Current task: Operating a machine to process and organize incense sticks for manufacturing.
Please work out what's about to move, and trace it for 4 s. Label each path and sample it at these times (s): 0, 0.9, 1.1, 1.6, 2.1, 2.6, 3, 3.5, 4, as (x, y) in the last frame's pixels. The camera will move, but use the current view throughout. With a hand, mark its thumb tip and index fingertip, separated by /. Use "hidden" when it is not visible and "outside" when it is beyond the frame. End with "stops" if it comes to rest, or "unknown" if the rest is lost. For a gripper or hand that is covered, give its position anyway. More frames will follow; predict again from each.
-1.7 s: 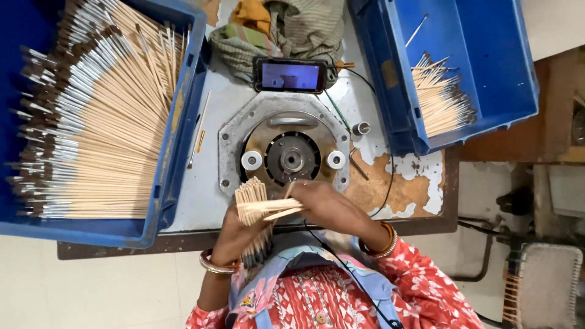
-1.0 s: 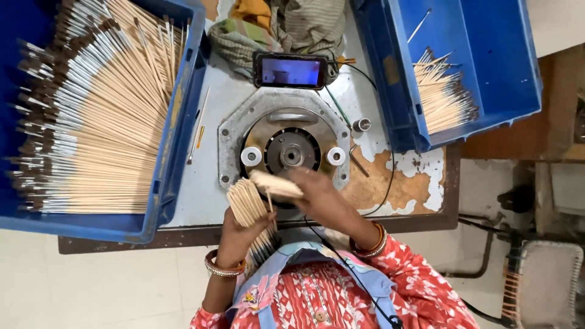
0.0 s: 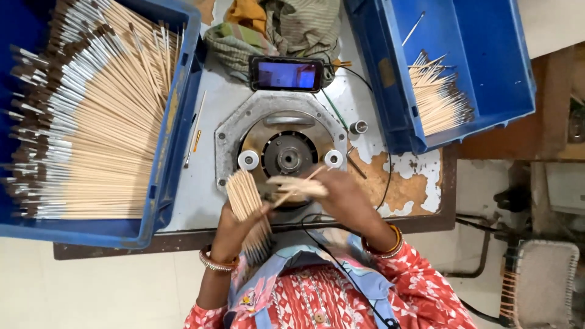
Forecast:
thick bundle of wooden-handled brushes: (248, 212) (243, 210) (243, 215) (253, 217) (245, 221) (245, 219) (247, 219) (247, 226) (252, 214)
small bunch of wooden-handled brushes: (303, 187) (304, 159) (286, 160) (288, 199) (288, 166) (292, 160) (291, 166) (287, 173) (274, 207)
left hand: (268, 212)/(259, 192) (259, 205)/(256, 200) (248, 207)/(247, 198) (275, 218)/(274, 206) (253, 215)/(254, 206) (257, 207)/(255, 201) (258, 216)/(260, 208) (252, 212)/(254, 204) (266, 220)/(265, 207)
right hand: (310, 198)/(296, 187) (317, 168)/(311, 157) (304, 164)/(297, 145) (297, 209)/(293, 196) (300, 167)/(292, 156) (317, 168)/(315, 157) (298, 176)/(293, 162) (308, 170)/(298, 156) (284, 215)/(277, 203)

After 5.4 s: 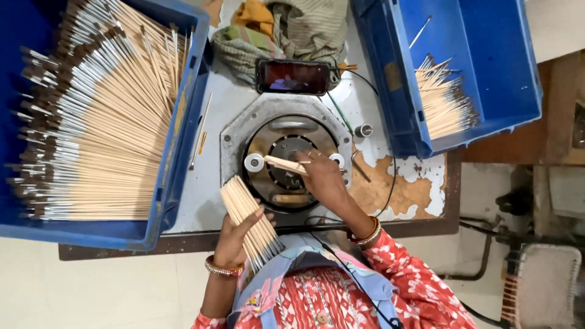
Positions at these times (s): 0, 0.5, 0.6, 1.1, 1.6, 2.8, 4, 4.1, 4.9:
thick bundle of wooden-handled brushes: (250, 219) (253, 220) (251, 221) (258, 218) (250, 221) (257, 214) (252, 220) (252, 216) (269, 223)
small bunch of wooden-handled brushes: (291, 166) (295, 166) (291, 166) (286, 209) (291, 166) (312, 187) (293, 167) (295, 167) (321, 177)
left hand: (258, 214)/(257, 203) (264, 205)/(264, 202) (261, 208)/(261, 202) (270, 218)/(268, 201) (259, 212)/(258, 201) (275, 213)/(274, 202) (269, 219)/(263, 206) (273, 221)/(264, 206) (289, 226)/(281, 212)
right hand: (303, 173)/(296, 156) (322, 168)/(317, 154) (311, 168)/(304, 155) (298, 214)/(293, 206) (305, 170)/(300, 154) (309, 203)/(306, 189) (307, 169)/(303, 156) (309, 176)/(303, 157) (305, 193)/(310, 192)

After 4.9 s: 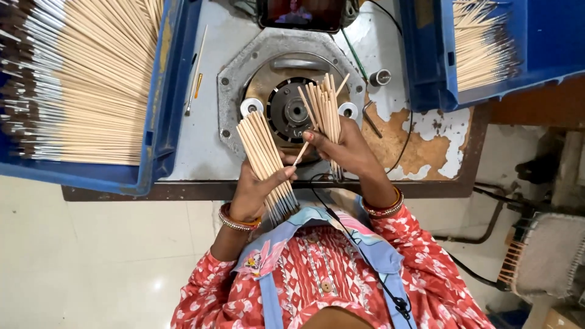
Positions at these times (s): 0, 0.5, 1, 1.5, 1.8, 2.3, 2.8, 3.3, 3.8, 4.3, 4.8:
thick bundle of wooden-handled brushes: (267, 166) (255, 157) (249, 172) (166, 142) (107, 85) (123, 70) (61, 117) (66, 104) (46, 117) (261, 187) (256, 171)
small bunch of wooden-handled brushes: (326, 119) (320, 154) (504, 24) (454, 28) hidden hidden hidden hidden hidden hidden hidden
left hand: (288, 170)/(280, 155) (277, 156)/(266, 140) (255, 156)/(250, 155) (195, 137)/(177, 113) (81, 72)/(82, 42) (149, 65)/(147, 47) (116, 123)/(98, 106) (94, 89)/(67, 82) (3, 91)/(4, 87) (268, 169)/(262, 147) (272, 165)/(260, 148)
right hand: (307, 135)/(314, 135) (305, 168)/(301, 166) (490, 35)/(498, 17) (437, 45)/(445, 46) (416, 54)/(448, 47) (418, 61)/(449, 45) (425, 66)/(453, 48) (424, 65)/(451, 51) (422, 63)/(452, 44) (248, 155)/(236, 137) (298, 128)/(300, 125)

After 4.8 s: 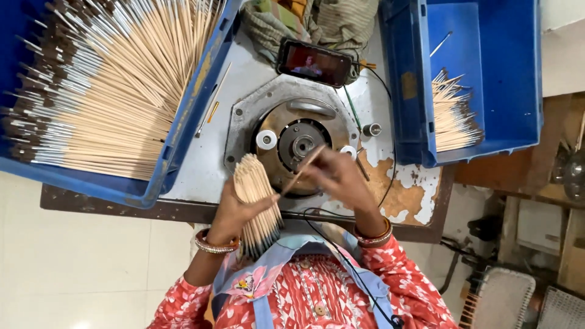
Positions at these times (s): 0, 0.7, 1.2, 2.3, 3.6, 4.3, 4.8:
thick bundle of wooden-handled brushes: (257, 205) (243, 208) (254, 202) (242, 207) (242, 209) (248, 202) (253, 206)
small bunch of wooden-handled brushes: (302, 172) (319, 145) (340, 144) (305, 146) (308, 145) (313, 141) (302, 176)
left hand: (274, 200)/(263, 183) (252, 195)/(248, 179) (268, 192)/(261, 173) (249, 194)/(245, 182) (248, 196)/(245, 183) (257, 182)/(257, 177) (269, 200)/(261, 178)
right hand: (306, 169)/(307, 166) (310, 147)/(308, 142) (341, 157)/(337, 154) (311, 153)/(312, 142) (320, 154)/(316, 138) (332, 153)/(329, 148) (301, 174)/(299, 163)

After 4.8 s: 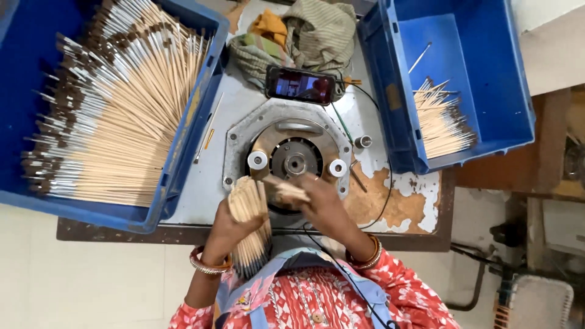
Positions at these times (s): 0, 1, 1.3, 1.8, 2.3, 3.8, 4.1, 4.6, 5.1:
thick bundle of wooden-handled brushes: (250, 224) (255, 216) (245, 225) (254, 217) (249, 221) (245, 219) (254, 212) (246, 219) (254, 217)
small bunch of wooden-handled brushes: (292, 191) (305, 185) (293, 162) (299, 181) (296, 167) (291, 157) (274, 202) (295, 158) (334, 172)
left hand: (265, 216)/(256, 196) (273, 209)/(263, 183) (250, 213)/(246, 196) (272, 212)/(264, 188) (260, 213)/(256, 197) (250, 207)/(246, 197) (274, 214)/(270, 195) (254, 208)/(251, 197) (269, 212)/(263, 195)
right hand: (291, 189)/(289, 179) (313, 192)/(307, 185) (309, 166)/(303, 152) (311, 194)/(307, 183) (305, 173)/(297, 164) (306, 166)/(304, 152) (294, 199)/(289, 191) (308, 168)/(307, 156) (317, 187)/(314, 175)

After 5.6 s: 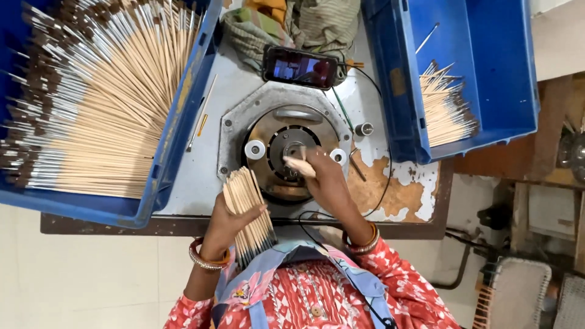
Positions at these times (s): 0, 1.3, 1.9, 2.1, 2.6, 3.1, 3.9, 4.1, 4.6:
small bunch of wooden-handled brushes: (301, 166) (292, 160) (302, 185) (294, 157) (271, 204) (292, 159) (292, 161) (301, 172) (295, 161)
left hand: (262, 208)/(252, 190) (250, 202)/(252, 193) (271, 208)/(267, 189) (252, 199)/(254, 191) (273, 217)/(273, 195) (252, 211)/(249, 203) (257, 214)/(254, 206) (266, 213)/(261, 200) (267, 214)/(260, 196)
right hand: (304, 179)/(299, 164) (313, 164)/(310, 151) (307, 195)/(306, 183) (317, 165)/(311, 147) (285, 205)/(285, 189) (308, 170)/(305, 150) (308, 170)/(303, 153) (308, 183)/(302, 167) (311, 165)/(310, 149)

